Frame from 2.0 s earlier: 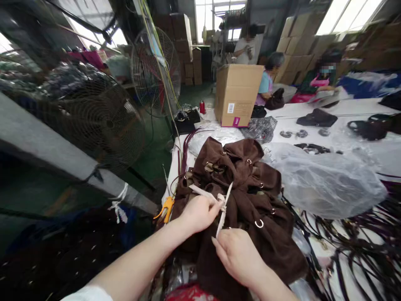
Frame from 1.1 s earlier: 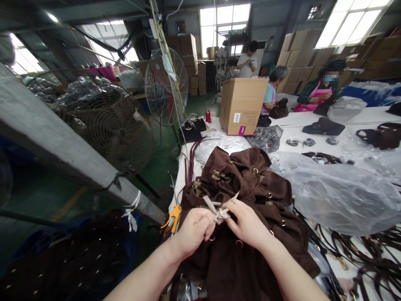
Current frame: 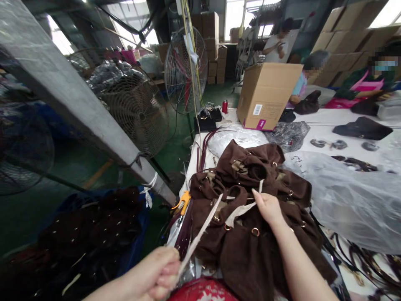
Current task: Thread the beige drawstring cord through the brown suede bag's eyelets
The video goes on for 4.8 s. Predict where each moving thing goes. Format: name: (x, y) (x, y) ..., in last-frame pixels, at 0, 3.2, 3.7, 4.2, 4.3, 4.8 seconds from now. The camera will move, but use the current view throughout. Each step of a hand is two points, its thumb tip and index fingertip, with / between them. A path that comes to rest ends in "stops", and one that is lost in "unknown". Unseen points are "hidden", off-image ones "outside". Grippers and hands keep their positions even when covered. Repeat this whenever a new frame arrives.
yellow air blow gun with metal nozzle: (184, 202) hidden hidden (180, 225) (182, 225) (177, 228)
brown suede bag: (212, 222) (202, 214) (200, 220) (191, 234) (190, 238) (181, 242)
right hand: (249, 190)/(258, 205) (218, 243)/(229, 242) (211, 242)/(217, 233) (199, 239)/(205, 226) (196, 241)/(202, 227) (179, 241)/(180, 220)

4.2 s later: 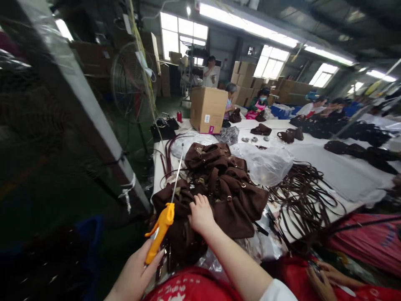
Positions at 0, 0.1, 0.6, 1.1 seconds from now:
yellow air blow gun with metal nozzle: (165, 221) (166, 220) (153, 230) (181, 219)
brown suede bag: (180, 219) (179, 223) (173, 228) (171, 218)
left hand: (161, 253)/(159, 252) (162, 251)/(160, 252) (147, 263)/(147, 262) (175, 242)/(175, 240)
right hand: (189, 216)/(191, 206) (187, 218)/(188, 208) (173, 223)/(169, 209) (171, 228)/(170, 228)

